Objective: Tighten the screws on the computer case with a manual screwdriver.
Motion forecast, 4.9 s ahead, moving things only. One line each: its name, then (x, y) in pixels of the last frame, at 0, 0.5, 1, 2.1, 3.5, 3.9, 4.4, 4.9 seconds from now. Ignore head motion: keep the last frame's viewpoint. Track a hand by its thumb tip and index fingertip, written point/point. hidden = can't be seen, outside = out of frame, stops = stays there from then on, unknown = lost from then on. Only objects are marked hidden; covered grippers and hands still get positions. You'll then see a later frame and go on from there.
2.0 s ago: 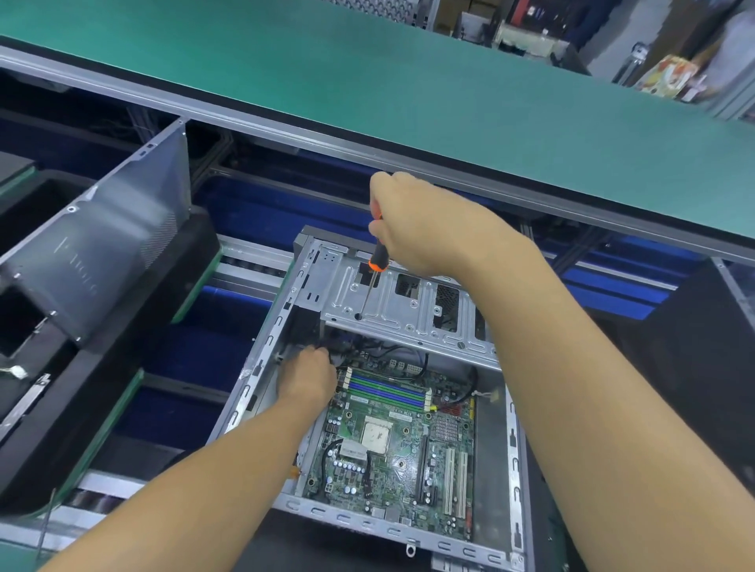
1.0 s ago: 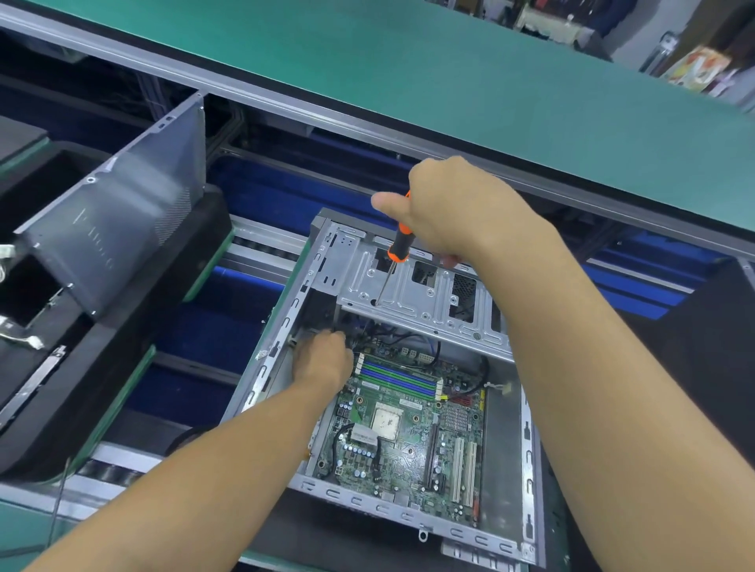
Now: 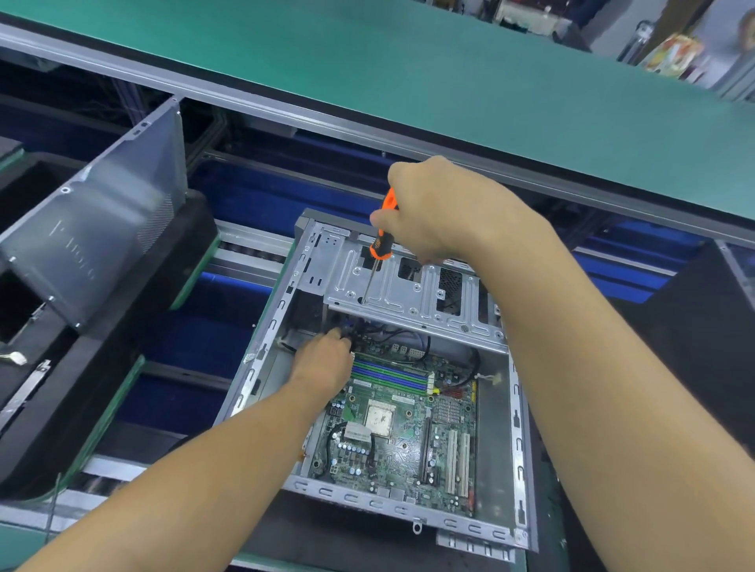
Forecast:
orange and black screwdriver: (380, 256) (419, 223) (581, 205) (497, 290) (175, 314) (401, 245) (583, 373) (508, 402)
left hand: (335, 347)/(340, 342) (339, 349)/(343, 338) (334, 334)/(342, 346) (357, 333)/(365, 350) (169, 376)/(181, 375) (386, 300)/(399, 302) (549, 349)/(572, 355) (523, 342)/(547, 348)
right hand: (378, 205)/(407, 214) (424, 151)/(459, 170) (674, 131)/(680, 169) (548, 240)/(543, 251) (210, 318)/(209, 314) (388, 252)/(369, 274) (572, 385)/(571, 400) (510, 421)/(506, 410)

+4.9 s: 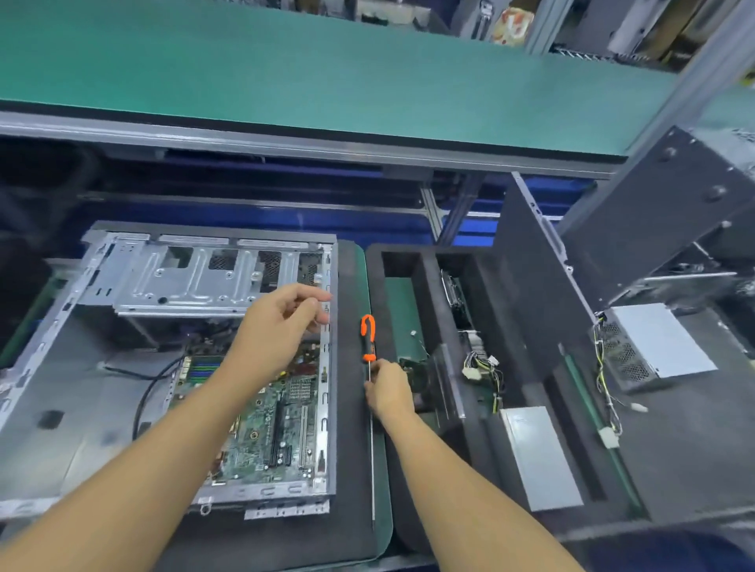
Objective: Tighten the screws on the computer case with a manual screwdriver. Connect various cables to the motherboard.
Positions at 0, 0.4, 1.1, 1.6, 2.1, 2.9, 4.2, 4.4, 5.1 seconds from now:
orange and black screwdriver: (369, 366) (368, 358) (367, 343) stops
black cable with white label: (192, 435) (192, 435) (202, 434) (146, 466) (186, 434) stops
left hand: (310, 300)/(328, 300) (247, 321)/(264, 318) (203, 449)/(217, 428) (150, 458)/(123, 472) (155, 406)/(140, 397) (284, 371)/(258, 381) (418, 379)/(422, 388) (418, 378)/(423, 386) (413, 375)/(420, 384)
right hand: (371, 382)/(370, 373) (366, 374)/(372, 362) (284, 343)/(267, 345) (265, 392)/(256, 397) (283, 426)/(284, 435) (384, 344)/(355, 344) (478, 369)/(466, 344) (482, 364)/(466, 355) (464, 342)/(476, 344)

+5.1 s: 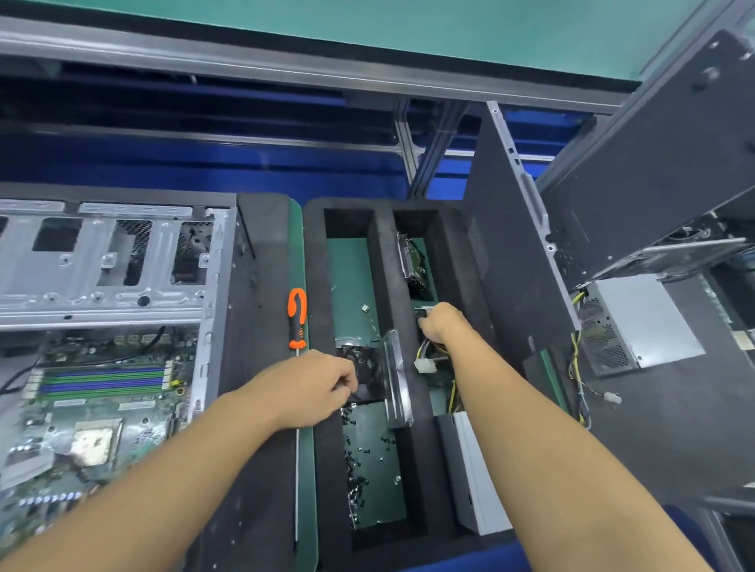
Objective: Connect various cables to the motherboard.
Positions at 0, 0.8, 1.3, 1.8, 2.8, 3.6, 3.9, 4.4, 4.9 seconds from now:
black cable with yellow connector: (198, 366) (198, 366) (198, 366) (210, 361) (217, 328) (226, 345) (233, 344) (244, 347) (240, 347)
power supply wire bundle with white connectors: (432, 356) (435, 359) (420, 370) (403, 373) (358, 381) stops
left hand: (344, 383)/(353, 392) (313, 394)/(322, 399) (260, 391)/(284, 385) (192, 380)/(193, 363) (212, 336)/(199, 365) (224, 372)/(213, 363) (227, 372)/(218, 364) (249, 364)/(233, 355) (249, 368)/(231, 359)
right hand: (420, 321)/(436, 322) (426, 332)/(442, 325) (418, 312)/(410, 311) (164, 292)/(173, 343) (184, 346)/(162, 395) (168, 388)/(155, 427) (176, 386)/(160, 423) (176, 389)/(165, 428) (173, 388)/(164, 429)

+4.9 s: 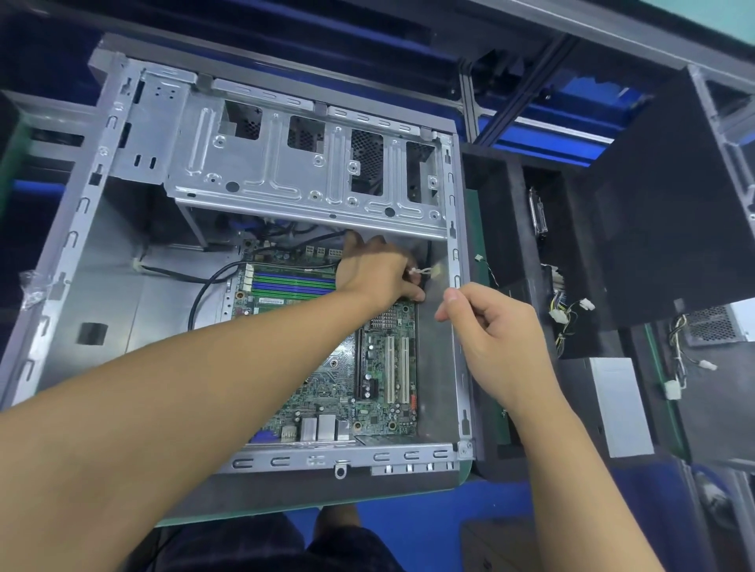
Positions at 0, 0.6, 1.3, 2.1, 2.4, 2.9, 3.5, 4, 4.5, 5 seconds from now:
black cable with orange connector: (206, 285) (206, 285) (206, 285) (206, 285) (206, 285) (206, 285) (206, 285) (206, 285) (189, 312) (213, 306)
left hand: (429, 293)/(406, 283) (410, 294)/(398, 290) (410, 291)/(395, 289) (416, 289)/(402, 286) (415, 295)/(402, 289) (413, 296)/(401, 291) (414, 299)/(402, 290) (408, 301)/(401, 281) (246, 288)/(228, 263) (257, 224)/(269, 243)
right hand: (450, 292)/(441, 326) (455, 290)/(444, 323) (467, 281)/(453, 285) (462, 283)/(448, 284) (460, 286)/(448, 287) (457, 286)/(445, 286) (452, 288)/(439, 291) (449, 303)/(435, 302) (373, 332)/(350, 332) (204, 372)/(228, 347)

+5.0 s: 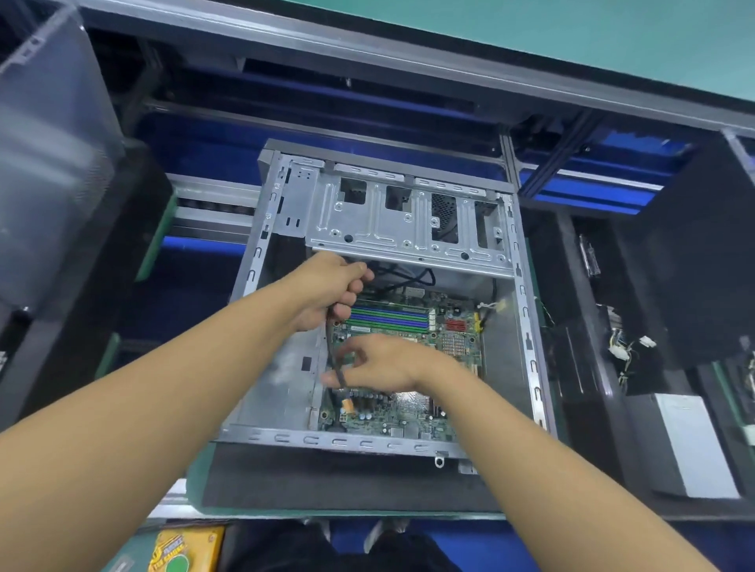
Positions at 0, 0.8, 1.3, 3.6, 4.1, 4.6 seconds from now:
black cable with orange connector: (329, 328) (395, 308) (423, 309) hidden hidden (437, 337)
left hand: (360, 266)/(369, 280) (452, 388)/(453, 370) (488, 389)/(494, 369) unknown
right hand: (323, 379)/(332, 364) (443, 346)/(443, 355) (469, 357)/(463, 356) (521, 331)/(498, 331) stops

